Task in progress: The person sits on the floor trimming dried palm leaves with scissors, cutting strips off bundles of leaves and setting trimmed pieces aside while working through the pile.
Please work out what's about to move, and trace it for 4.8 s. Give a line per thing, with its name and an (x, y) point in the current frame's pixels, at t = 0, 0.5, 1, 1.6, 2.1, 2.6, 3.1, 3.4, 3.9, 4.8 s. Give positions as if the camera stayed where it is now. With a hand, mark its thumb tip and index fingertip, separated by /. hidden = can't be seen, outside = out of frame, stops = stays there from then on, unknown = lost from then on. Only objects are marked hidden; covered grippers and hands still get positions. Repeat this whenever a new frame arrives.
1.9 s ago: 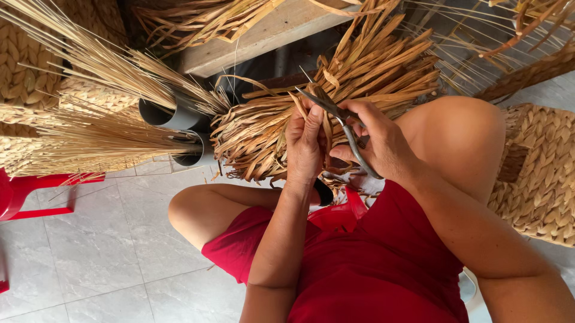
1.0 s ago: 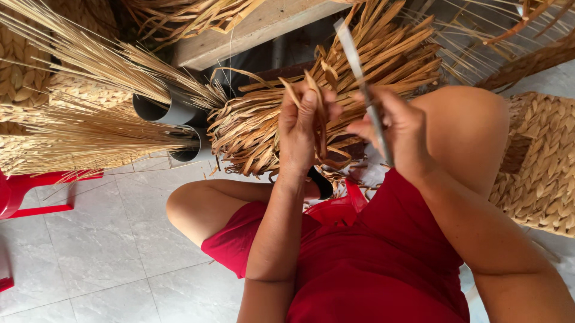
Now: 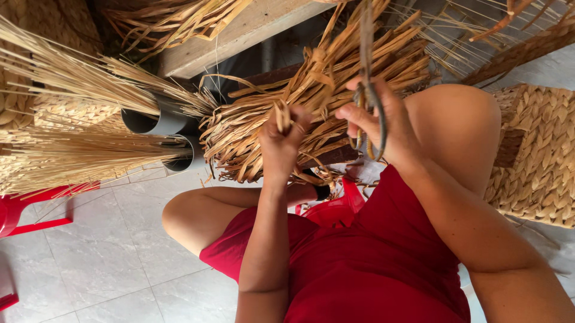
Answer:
metal scissors: (367, 88) (361, 98) (316, 151) (331, 124) (337, 127) (380, 101) (429, 74) (419, 73) (433, 73) (353, 107)
small bunch of dried leaf strips: (287, 136) (282, 147) (273, 138) (301, 146) (304, 146) (297, 136) (304, 114) (308, 110) (297, 155) (305, 143)
left hand: (308, 119)/(306, 117) (292, 118)/(305, 115) (265, 102)/(267, 86) (310, 117)/(310, 116) (317, 113)/(317, 117) (284, 107)/(293, 108) (314, 71)/(309, 71) (316, 76)/(308, 72) (316, 134)/(316, 127) (317, 114)/(316, 105)
right hand: (344, 108)/(347, 93) (335, 133)/(344, 106) (318, 174)/(313, 142) (322, 152)/(332, 110) (325, 153)/(334, 121) (357, 119)/(361, 101) (425, 71)/(406, 71) (412, 72)/(396, 74) (396, 83)/(408, 58) (331, 139)/(351, 96)

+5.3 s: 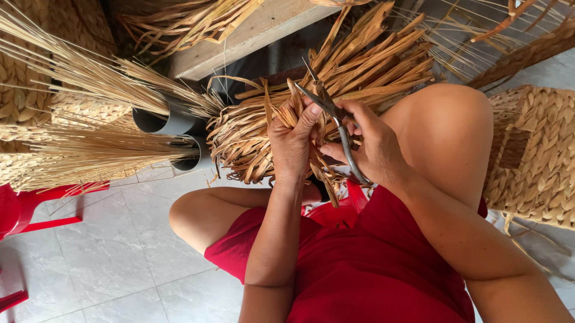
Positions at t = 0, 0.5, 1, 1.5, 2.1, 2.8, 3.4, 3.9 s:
metal scissors: (336, 118) (344, 115) (408, 87) (413, 77) (402, 78) (381, 89) (345, 124) (405, 86)
small bunch of dried leaf strips: (307, 139) (313, 135) (281, 115) (305, 108) (299, 146) (315, 147) (284, 143) (294, 131)
left hand: (316, 107)/(315, 103) (331, 109)/(328, 99) (271, 75)/(273, 73) (309, 69)/(300, 72) (311, 116)/(312, 112) (340, 122)/(340, 117) (309, 120)/(309, 113) (308, 100)/(309, 96)
right hand: (322, 150)/(337, 105) (331, 146)/(341, 106) (392, 95)/(388, 84) (401, 82)/(389, 78) (365, 100)/(383, 70) (345, 113)/(360, 86) (342, 153)/(345, 117) (388, 101)/(383, 85)

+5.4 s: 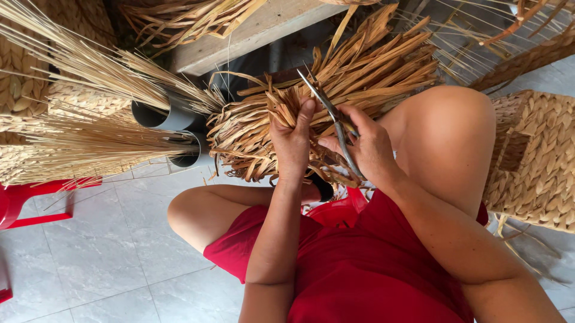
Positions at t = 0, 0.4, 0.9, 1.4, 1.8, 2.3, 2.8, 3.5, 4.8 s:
metal scissors: (332, 117) (337, 110) (338, 109) (344, 117) (408, 90) (411, 87) (377, 96) (387, 93) (341, 121)
small bunch of dried leaf strips: (298, 130) (301, 132) (308, 133) (314, 136) (300, 117) (312, 106) (296, 126) (322, 133) (309, 131)
left hand: (309, 103)/(309, 100) (314, 108)/(316, 101) (321, 108)/(321, 106) (330, 110)/(334, 108) (310, 84)/(306, 88) (322, 78)/(311, 77) (305, 94)/(304, 87) (343, 110)/(342, 107) (320, 105)/(325, 112)
right hand: (320, 143)/(336, 110) (321, 140)/(339, 103) (320, 137)/(340, 105) (328, 137)/(337, 111) (395, 95)/(389, 87) (404, 89)/(390, 85) (351, 114)/(359, 90) (355, 113)/(368, 88) (324, 140)/(333, 117)

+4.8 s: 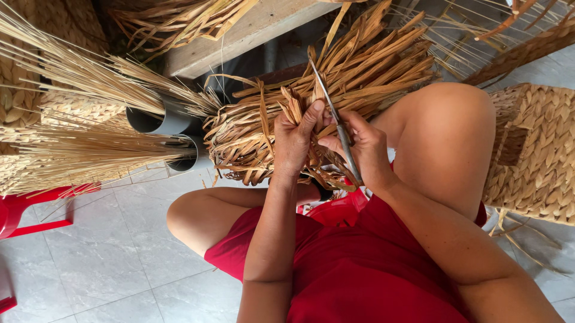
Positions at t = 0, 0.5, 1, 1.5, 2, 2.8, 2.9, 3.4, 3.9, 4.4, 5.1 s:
metal scissors: (337, 121) (428, 89) (428, 86) (422, 84) (400, 93) (351, 117) (349, 118) (411, 95) (428, 87) (398, 88) (369, 102)
small bunch of dried leaf strips: (305, 133) (282, 120) (320, 103) (317, 127) (312, 147) (294, 131) (295, 131) (290, 108) (311, 94) (310, 125) (285, 147)
left hand: (315, 106)/(321, 112) (295, 87)/(293, 85) (338, 77)/(324, 76) (335, 106)/(334, 102) (334, 122)/(331, 112) (317, 105)/(312, 99) (318, 106)/(314, 100) (304, 73)/(301, 74) (320, 72)/(308, 65) (325, 103)/(321, 101) (299, 125)/(298, 115)
right hand: (321, 141)/(329, 118) (418, 91)/(406, 82) (419, 88)/(406, 82) (391, 93)/(401, 76) (363, 114)/(387, 78) (338, 142)/(340, 110) (336, 145)/(339, 113) (398, 105)/(391, 93) (419, 94)/(408, 84) (372, 102)/(379, 82) (345, 127)/(354, 100)

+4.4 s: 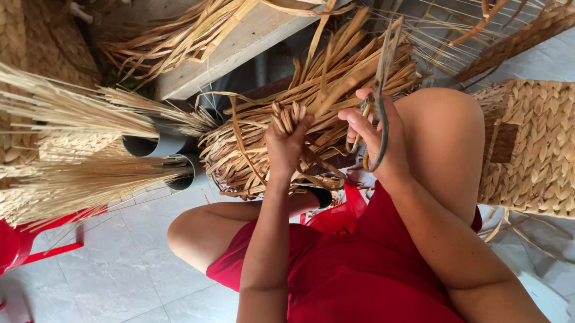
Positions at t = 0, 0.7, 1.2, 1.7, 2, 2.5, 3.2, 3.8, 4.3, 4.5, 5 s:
metal scissors: (377, 99) (349, 115) (309, 159) (322, 148) (326, 143) (321, 146) (363, 116) (378, 108) (384, 105) (362, 112) (329, 129)
small bunch of dried leaf strips: (296, 139) (272, 165) (276, 143) (278, 150) (271, 154) (274, 154) (308, 166) (318, 173) (281, 158) (298, 162) (295, 158)
left hand: (309, 117)/(305, 115) (283, 142)/(281, 132) (288, 113)/(289, 108) (287, 124)/(284, 114) (280, 127)/(273, 120) (283, 129)/(274, 119) (323, 143)/(318, 134) (342, 163)/(334, 146) (288, 136)/(287, 129) (310, 143)/(306, 135) (305, 132)/(305, 129)
right hand: (352, 114)/(359, 94) (329, 140)/(335, 114) (309, 170)/(307, 148) (310, 167)/(317, 131) (313, 166)/(314, 131) (313, 170)/(314, 141) (335, 139)/(346, 112) (346, 132)/(360, 103) (353, 120)/(366, 96) (335, 137)/(346, 110) (314, 159)/(330, 116)

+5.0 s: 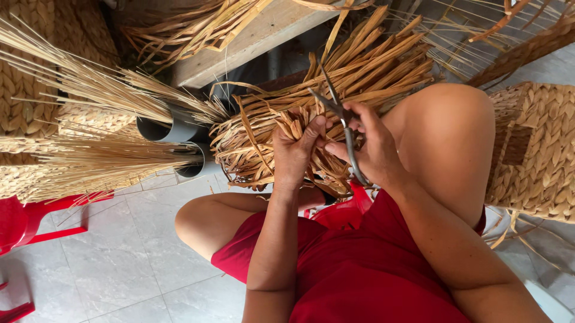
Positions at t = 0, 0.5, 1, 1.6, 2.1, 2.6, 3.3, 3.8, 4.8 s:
metal scissors: (344, 119) (338, 122) (368, 112) (358, 115) (354, 116) (353, 113) (384, 105) (340, 130) (337, 137)
small bunch of dried leaf strips: (309, 146) (310, 146) (317, 152) (251, 163) (256, 173) (249, 171) (316, 160) (298, 158) (304, 160)
left hand: (321, 120)/(321, 118) (324, 120)/(323, 121) (335, 132)/(330, 122) (206, 136)/(209, 135) (226, 150)/(224, 151) (222, 143)/(217, 139) (331, 146)/(323, 140) (305, 137)/(303, 127) (315, 137)/(317, 125)
right hand: (328, 148)/(346, 106) (328, 149)/(338, 115) (351, 125)/(356, 107) (340, 133)/(345, 111) (337, 133)/(340, 115) (335, 132)/(339, 112) (352, 127)/(365, 100) (327, 161)/(334, 119) (324, 158)/(329, 126)

